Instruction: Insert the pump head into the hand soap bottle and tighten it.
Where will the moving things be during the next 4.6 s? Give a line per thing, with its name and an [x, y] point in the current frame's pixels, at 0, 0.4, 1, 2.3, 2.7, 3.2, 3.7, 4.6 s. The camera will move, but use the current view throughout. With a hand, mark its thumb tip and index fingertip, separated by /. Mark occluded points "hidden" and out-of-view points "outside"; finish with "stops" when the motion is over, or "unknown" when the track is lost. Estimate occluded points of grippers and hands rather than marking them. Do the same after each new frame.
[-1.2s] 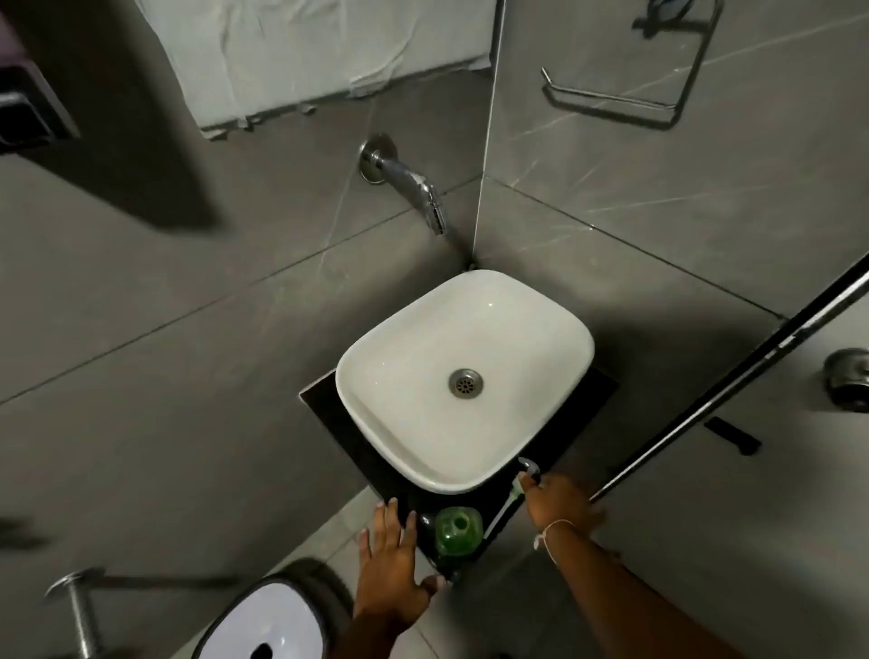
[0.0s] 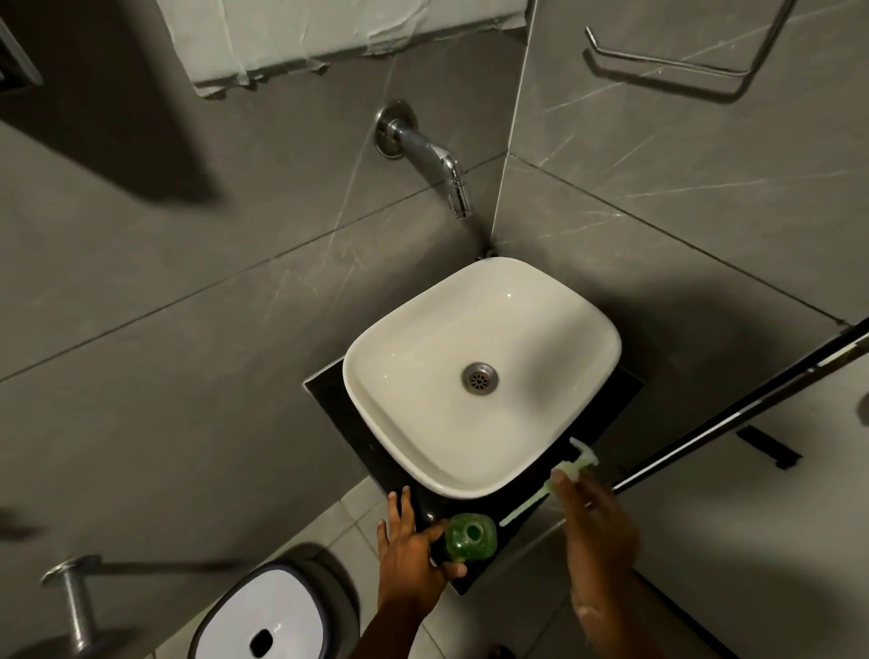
white soap pump head with tube: [568, 470] [501, 508] [473, 526] stops
right hand: [558, 470]/[558, 473] [480, 526]/[502, 501] [460, 545]/[468, 522] [443, 546]/[478, 528] [444, 550]/[479, 531] [455, 550]/[466, 513] [458, 550]/[467, 518] [465, 564]/[474, 513]

